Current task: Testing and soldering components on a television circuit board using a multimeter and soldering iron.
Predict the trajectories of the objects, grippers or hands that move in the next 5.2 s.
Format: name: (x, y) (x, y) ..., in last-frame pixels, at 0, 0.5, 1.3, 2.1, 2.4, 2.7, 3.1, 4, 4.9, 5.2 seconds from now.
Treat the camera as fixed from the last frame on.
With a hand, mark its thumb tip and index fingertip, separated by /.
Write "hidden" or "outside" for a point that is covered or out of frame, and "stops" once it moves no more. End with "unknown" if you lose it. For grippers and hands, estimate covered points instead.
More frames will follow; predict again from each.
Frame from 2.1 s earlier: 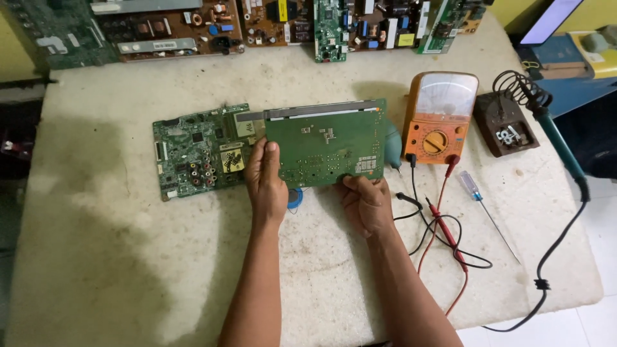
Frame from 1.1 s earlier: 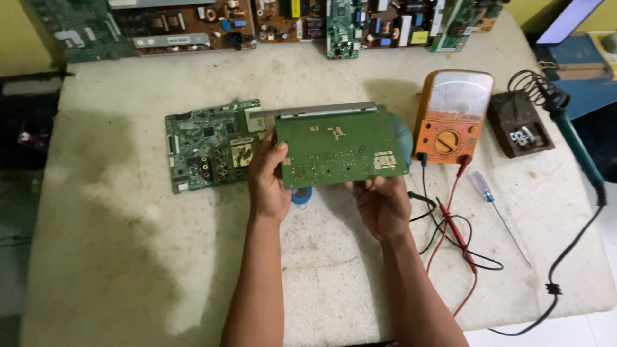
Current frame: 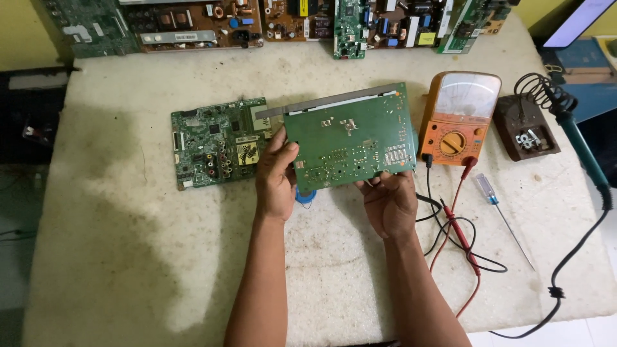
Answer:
green circuit board with grey strip: (349, 139) (350, 140) (351, 140) (347, 140) (348, 140) (347, 142) (358, 149) (351, 173) (355, 182) (357, 178)
left hand: (289, 148)/(287, 123) (290, 149)/(289, 123) (292, 149)/(290, 122) (286, 153)/(286, 127) (286, 153)/(286, 128) (293, 151)/(291, 120) (298, 176)/(311, 139) (330, 155)/(331, 142) (314, 144)/(325, 135) (309, 144)/(312, 126)
right hand: (384, 183)/(387, 168) (383, 181)/(389, 168) (381, 183)/(388, 169) (376, 181)/(383, 167) (375, 180)/(382, 167) (379, 180)/(384, 165) (399, 173)/(400, 156) (390, 154)/(385, 133) (389, 152)/(378, 127) (398, 161)/(391, 138)

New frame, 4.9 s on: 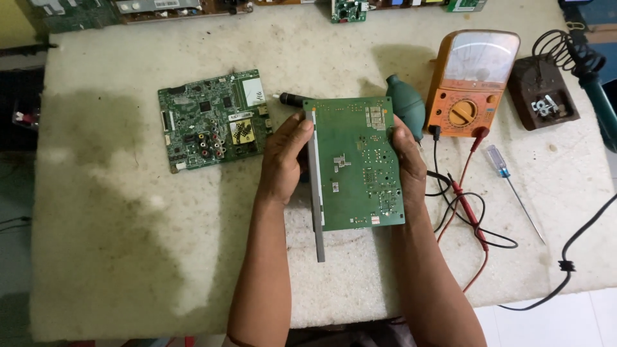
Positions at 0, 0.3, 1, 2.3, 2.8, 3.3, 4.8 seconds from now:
green circuit board with grey strip: (355, 162) (358, 156) (363, 141) (358, 148) (363, 144) (364, 144) (343, 135)
left hand: (309, 122)/(321, 111) (304, 121)/(307, 101) (293, 130)/(298, 101) (288, 132)/(294, 102) (295, 126)/(299, 101) (294, 126)/(300, 106) (285, 122)/(294, 105)
right hand: (392, 128)/(380, 100) (402, 137)/(394, 111) (402, 141)/(402, 113) (405, 141)/(402, 116) (406, 139)/(398, 120) (407, 139)/(399, 120) (386, 157)/(382, 125)

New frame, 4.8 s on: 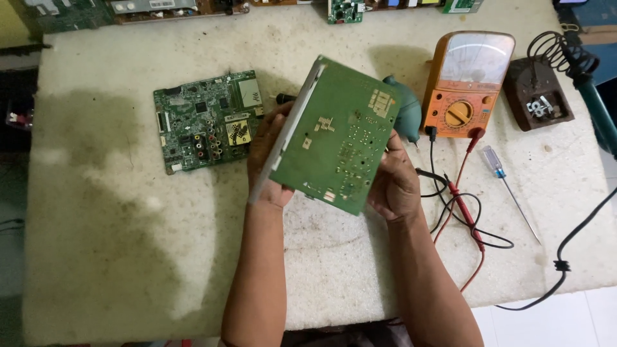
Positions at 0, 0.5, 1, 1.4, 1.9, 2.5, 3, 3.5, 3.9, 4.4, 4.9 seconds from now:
green circuit board with grey strip: (337, 135) (348, 115) (342, 123) stops
left hand: (279, 122)/(288, 105) (268, 123)/(285, 106) (259, 113)/(280, 90) (266, 113)/(276, 86) (264, 113)/(273, 85) (263, 114)/(274, 84) (269, 122)/(273, 89) (269, 125)/(267, 95) (269, 125)/(267, 97) (266, 127)/(262, 99) (268, 129)/(268, 102)
right hand: (380, 156)/(376, 124) (364, 167)/(372, 146) (407, 140)/(391, 122) (430, 127)/(388, 124) (429, 125)/(391, 120) (426, 125)/(389, 113) (418, 136)/(390, 116) (415, 140)/(391, 122) (415, 138)/(391, 124) (416, 139)/(392, 124) (413, 141)/(398, 122)

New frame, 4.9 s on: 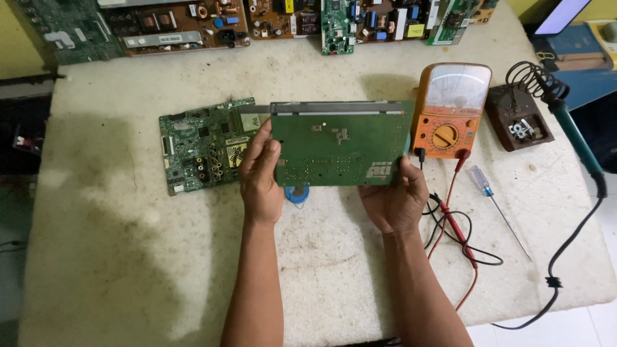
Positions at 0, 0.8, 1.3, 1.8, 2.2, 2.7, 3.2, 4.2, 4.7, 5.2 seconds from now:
green circuit board with grey strip: (340, 144) (304, 166) (337, 135) (357, 131) (354, 133) (342, 124) (341, 123) (343, 123) (344, 123) (350, 122)
left hand: (270, 150)/(270, 126) (249, 143)/(246, 117) (289, 155)/(286, 121) (297, 151)/(305, 138) (297, 150)/(301, 136) (285, 151)/(282, 132) (286, 154)/(281, 131) (289, 152)/(282, 129) (290, 150)/(282, 128) (297, 155)/(290, 128)
right hand: (406, 160)/(391, 143) (374, 184)/(363, 151) (382, 184)/(372, 141) (408, 165)/(383, 157) (410, 170)/(389, 155) (401, 159)/(384, 153) (403, 159)/(385, 153) (405, 159)/(386, 150) (402, 162)/(391, 156) (401, 164)/(396, 158)

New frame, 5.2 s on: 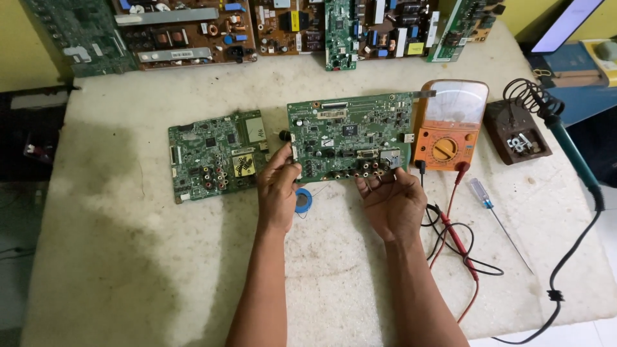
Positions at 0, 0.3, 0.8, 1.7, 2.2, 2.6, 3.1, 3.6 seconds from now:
green circuit board with grey strip: (350, 137) (351, 137) (349, 138) (335, 150) (344, 156) (342, 173) (351, 163) (355, 153)
left hand: (298, 168)/(292, 141) (298, 170)/(294, 142) (298, 170)/(294, 143) (272, 161)/(270, 136) (275, 156)/(281, 134) (262, 154)/(279, 138) (305, 161)/(316, 145) (311, 167)/(312, 143)
right hand: (400, 177)/(395, 172) (400, 178)/(393, 170) (399, 179)/(394, 170) (399, 176)/(386, 164) (407, 174)/(376, 163) (409, 184)/(374, 174) (411, 166)/(362, 160) (401, 170)/(369, 155)

